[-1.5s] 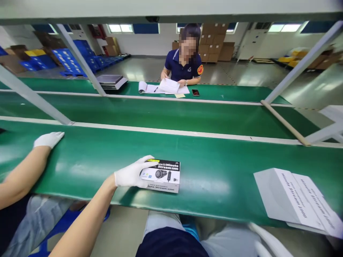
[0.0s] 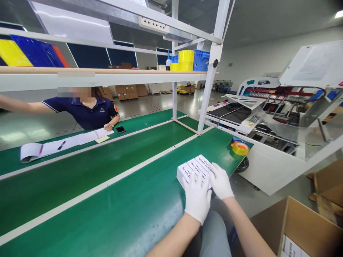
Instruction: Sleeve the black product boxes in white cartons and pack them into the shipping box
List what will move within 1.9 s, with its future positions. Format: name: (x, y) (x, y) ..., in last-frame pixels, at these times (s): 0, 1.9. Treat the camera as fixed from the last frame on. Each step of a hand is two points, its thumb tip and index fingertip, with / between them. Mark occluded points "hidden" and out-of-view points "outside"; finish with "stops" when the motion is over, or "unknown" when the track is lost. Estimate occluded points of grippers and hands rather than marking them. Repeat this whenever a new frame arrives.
black and white product box: (187, 177) (198, 196)
pair of white-sided product boxes: (200, 168) (234, 210)
left hand: (212, 191)/(211, 176) (204, 189)/(199, 196)
right hand: (212, 172)/(209, 165) (228, 200)/(221, 203)

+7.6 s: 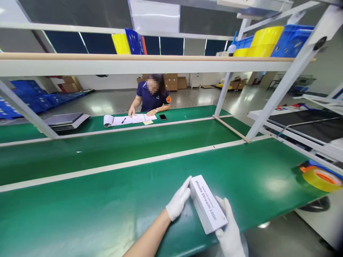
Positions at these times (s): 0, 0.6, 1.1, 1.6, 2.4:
left hand: (189, 188)/(190, 176) (193, 195)/(192, 179) (192, 195)/(191, 180) stops
right hand: (219, 231)/(224, 199) (223, 227)/(227, 204) (223, 227)/(229, 206) (222, 227)/(227, 206) (221, 227)/(224, 207)

